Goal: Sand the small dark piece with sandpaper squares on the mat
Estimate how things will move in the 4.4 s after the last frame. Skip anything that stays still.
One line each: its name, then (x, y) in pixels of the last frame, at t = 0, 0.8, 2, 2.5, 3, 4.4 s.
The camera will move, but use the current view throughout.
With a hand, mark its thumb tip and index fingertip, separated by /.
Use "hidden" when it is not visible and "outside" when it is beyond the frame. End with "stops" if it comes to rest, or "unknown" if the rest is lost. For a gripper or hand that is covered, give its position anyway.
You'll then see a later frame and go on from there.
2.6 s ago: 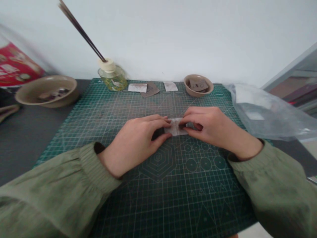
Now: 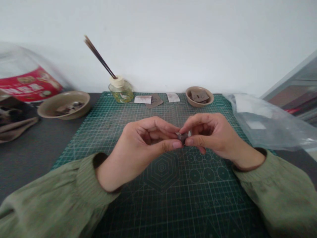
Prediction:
small dark clay piece: (182, 138) (184, 139) (185, 142) (185, 142) (185, 143) (186, 140)
left hand: (185, 145)/(179, 135) (186, 155)/(179, 134) (183, 157)/(189, 158) (179, 153)/(190, 157) (182, 154)/(182, 139) (180, 147)/(183, 138)
right hand: (182, 148)/(181, 134) (184, 146)/(183, 135) (186, 151)/(184, 133) (187, 150)/(184, 133) (188, 152)/(185, 134) (186, 156)/(188, 136)

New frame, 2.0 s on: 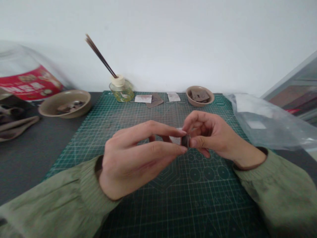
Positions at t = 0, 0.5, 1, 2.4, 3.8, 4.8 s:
small dark clay piece: (185, 141) (185, 141) (186, 142) (186, 139) (180, 132) (173, 130)
left hand: (184, 156)/(189, 157) (179, 152)/(191, 156) (182, 152)/(183, 137) (180, 146)/(184, 137) (178, 137)/(179, 132) (169, 135)/(171, 130)
right hand: (186, 150)/(184, 132) (187, 149)/(185, 132) (188, 150)/(185, 133) (187, 154)/(188, 135) (183, 143)/(183, 130) (182, 141)/(185, 128)

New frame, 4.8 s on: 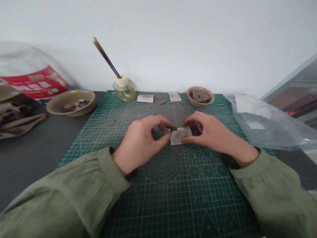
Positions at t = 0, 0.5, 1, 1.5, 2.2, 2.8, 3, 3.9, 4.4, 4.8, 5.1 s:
small dark clay piece: (174, 129) (177, 129) (180, 134) (182, 133) (184, 135) (185, 137) (185, 137) (183, 135) (180, 128) stops
worn sandpaper square: (181, 136) (182, 129) stops
left hand: (170, 133)/(172, 129) (173, 134)/(174, 130) (177, 139)/(178, 137) (180, 138)/(181, 134) (185, 143)/(178, 139) (184, 146)/(180, 141) (184, 147)/(180, 143) (184, 142)/(182, 134) (181, 134)/(180, 125) (183, 135)/(184, 127) (183, 138)/(183, 128)
right hand: (183, 140)/(185, 127) (181, 131)/(183, 125) (177, 145)/(180, 132) (183, 145)/(184, 130) (186, 144)/(188, 132) (187, 144)/(189, 134) (187, 144)/(188, 134) (186, 139)/(184, 133) (182, 146)/(185, 128) stops

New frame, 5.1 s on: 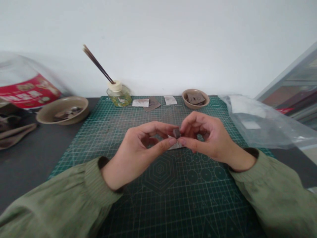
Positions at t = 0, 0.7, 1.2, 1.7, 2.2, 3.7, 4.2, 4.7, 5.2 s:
small dark clay piece: (177, 133) (177, 135) (178, 138) (176, 138) (175, 136) (176, 140) (178, 142) (170, 129) (159, 126)
worn sandpaper square: (175, 144) (175, 144) (175, 144) (175, 144) (175, 144) (175, 144) (175, 144) (177, 140) (181, 120)
left hand: (179, 143)/(178, 132) (180, 145)/(173, 137) (179, 148)/(175, 136) (179, 146)/(175, 135) (178, 145)/(176, 135) (175, 146)/(176, 138) (175, 147)/(179, 137) (172, 136)/(169, 126) (162, 129)/(163, 123)
right hand: (177, 149)/(182, 134) (179, 139)/(176, 138) (178, 141)/(177, 142) (177, 140)/(174, 142) (176, 141)/(176, 141) (179, 139)/(173, 144) (179, 150)/(172, 147) (178, 138)/(176, 129) (183, 127)/(180, 113)

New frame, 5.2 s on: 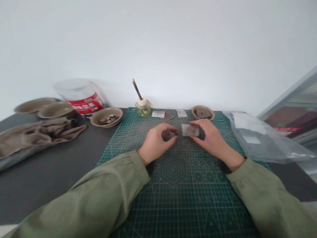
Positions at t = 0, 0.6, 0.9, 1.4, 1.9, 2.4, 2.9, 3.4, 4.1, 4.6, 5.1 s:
small dark clay piece: (173, 134) (175, 137) hidden hidden hidden hidden (179, 142) (180, 147) (183, 146) (182, 143) (182, 140)
long thin brown stick: (139, 93) (139, 93) (139, 93) (138, 92) (136, 90) (148, 67) (210, 120) (208, 123) (224, 124) (222, 126) (221, 124)
left hand: (175, 137)/(176, 132) (179, 140)/(179, 132) (180, 141)/(180, 133) unknown
right hand: (192, 136)/(190, 125) (172, 113)/(169, 109) (140, 95)/(141, 90) (138, 92)/(141, 89) (136, 96)/(138, 91) (146, 65)/(146, 73) (204, 119)/(205, 127) (199, 136)/(200, 140) (213, 122)/(204, 134) (207, 124)/(199, 133) (198, 128)/(192, 135)

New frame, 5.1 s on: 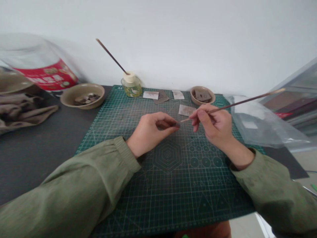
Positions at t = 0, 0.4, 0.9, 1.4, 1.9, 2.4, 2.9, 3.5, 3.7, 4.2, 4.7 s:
long thin brown stick: (229, 106) (227, 108) (228, 107) (229, 107) (229, 109) (231, 107) (232, 109) (234, 109) (233, 107) (233, 101) (223, 79)
right hand: (198, 111)/(190, 120) (195, 114)/(189, 125) (195, 115)/(190, 125) (194, 117)/(189, 126) (192, 119)/(187, 127) (194, 119)/(189, 127) (193, 119)/(189, 128) (196, 118)/(190, 128) (194, 120)/(190, 129) (201, 105)/(195, 112) (190, 87)/(188, 95)

